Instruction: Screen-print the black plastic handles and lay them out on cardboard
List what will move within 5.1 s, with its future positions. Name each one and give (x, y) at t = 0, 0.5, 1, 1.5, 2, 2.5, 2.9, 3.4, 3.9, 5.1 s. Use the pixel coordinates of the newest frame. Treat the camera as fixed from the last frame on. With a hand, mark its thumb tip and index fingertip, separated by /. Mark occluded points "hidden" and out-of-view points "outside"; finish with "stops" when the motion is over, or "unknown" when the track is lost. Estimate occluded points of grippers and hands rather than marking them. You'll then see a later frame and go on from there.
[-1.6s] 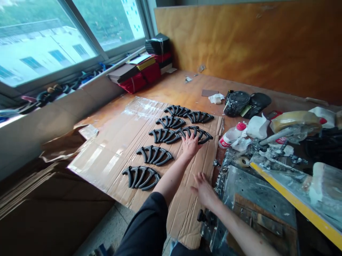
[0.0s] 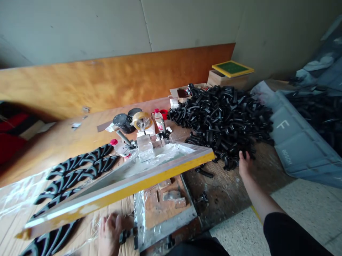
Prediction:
hinged screen-printing frame: (128, 181) (128, 181) (128, 181) (128, 181) (145, 173) (161, 188) (167, 194) (168, 192) (167, 163) (173, 145)
ink-covered squeegee: (145, 147) (145, 147) (145, 147) (145, 147) (145, 147) (145, 147) (159, 209) (151, 213) (128, 160) (128, 160)
black plastic handle: hidden hidden (212, 173) (157, 197) (157, 194) hidden hidden hidden (103, 234) (103, 234)
right hand: (242, 153)/(246, 152) (212, 162)/(219, 156) (209, 162)/(207, 157) (160, 194)/(161, 196) (161, 220)/(153, 208) (165, 164)/(163, 153) (171, 194)/(166, 201) (163, 199)/(158, 201) unknown

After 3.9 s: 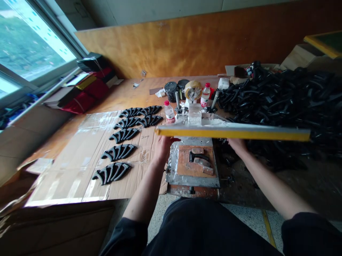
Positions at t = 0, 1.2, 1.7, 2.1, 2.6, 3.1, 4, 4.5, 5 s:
hinged screen-printing frame: (219, 131) (219, 122) (205, 159) (202, 157) (201, 158) (213, 147) (225, 122) (225, 122) (205, 158)
ink-covered squeegee: (195, 114) (195, 114) (195, 114) (194, 147) (198, 166) (197, 109) stops
black plastic handle: hidden (197, 158) hidden hidden hidden hidden hidden (152, 160) (152, 160)
left hand: (164, 125)/(174, 126) (165, 131)/(169, 135) (175, 156)/(176, 152) (179, 161)/(177, 155) (179, 161)/(177, 155) (164, 136)/(176, 137) unknown

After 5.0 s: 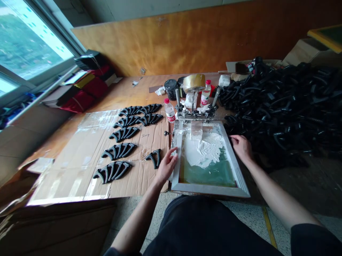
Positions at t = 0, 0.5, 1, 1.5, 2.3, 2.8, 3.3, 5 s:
hinged screen-printing frame: (206, 156) (202, 155) (203, 155) (227, 117) (229, 120) (229, 120) (204, 156) (222, 119)
ink-covered squeegee: (197, 131) (198, 162) (198, 154) (197, 107) stops
black plastic handle: hidden hidden hidden (199, 155) (170, 158) (150, 160) stops
left hand: (177, 154)/(178, 150) (180, 159)/(178, 153) (180, 158)/(178, 153) (162, 121)/(176, 122) unknown
right hand: (229, 138)/(226, 136) (204, 158)/(199, 161) (198, 156)/(193, 152) unknown

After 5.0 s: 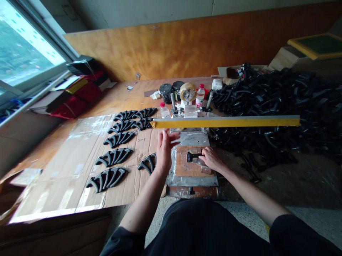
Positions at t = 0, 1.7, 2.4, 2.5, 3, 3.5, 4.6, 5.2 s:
hinged screen-printing frame: (216, 122) (204, 158) (200, 157) (200, 157) (204, 159) (219, 122) stops
ink-covered squeegee: (191, 112) (191, 112) (198, 162) (194, 158) (192, 132) (191, 112) stops
black plastic handle: (157, 159) (157, 159) (157, 159) (157, 159) (157, 159) (157, 159) (152, 154) (153, 151)
black plastic handle: (153, 160) (153, 160) (153, 160) (153, 160) (153, 160) (153, 160) (142, 155) (144, 152)
black plastic handle: (149, 163) (149, 163) (149, 163) (149, 163) (149, 163) (149, 163) (141, 158) (141, 154)
black plastic handle: (195, 156) (141, 169) (141, 169) (141, 169) (141, 169) (141, 169) (138, 162) (136, 157)
black plastic handle: hidden hidden hidden hidden hidden (194, 156) (133, 167) (131, 163)
left hand: (168, 135)/(175, 133) (172, 154)/(174, 150) (177, 162)/(175, 156) (178, 162)/(175, 156) (168, 152)/(175, 151) (177, 141)/(181, 139) (138, 168)/(135, 172) (151, 163)/(148, 156)

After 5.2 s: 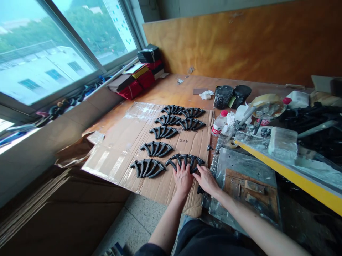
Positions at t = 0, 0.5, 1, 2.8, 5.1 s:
hinged screen-printing frame: (289, 162) (313, 201) (245, 165) (275, 208) outside
black plastic handle: (199, 162) (201, 138) stops
black plastic handle: (193, 162) (196, 136) stops
black plastic handle: (186, 161) (193, 135) (192, 139) stops
black plastic handle: (180, 161) (186, 135) stops
black plastic handle: (172, 164) (180, 136) stops
left hand: (191, 172)/(189, 163) (197, 143)/(191, 138) (201, 159)/(196, 155) (246, 193)/(240, 185) unknown
right hand: (195, 173)/(196, 165) (238, 178)/(236, 169) (334, 251)/(341, 247) (337, 203)/(326, 196) (310, 195)/(304, 187)

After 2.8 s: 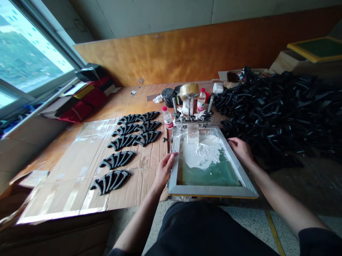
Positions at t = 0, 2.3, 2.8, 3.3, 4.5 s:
hinged screen-printing frame: (207, 161) (214, 127) (214, 127) (206, 160) (203, 160)
right hand: (229, 141)/(226, 140) (228, 145)/(225, 141) (203, 159)/(197, 156) (224, 141)/(221, 139) (196, 136)/(194, 125)

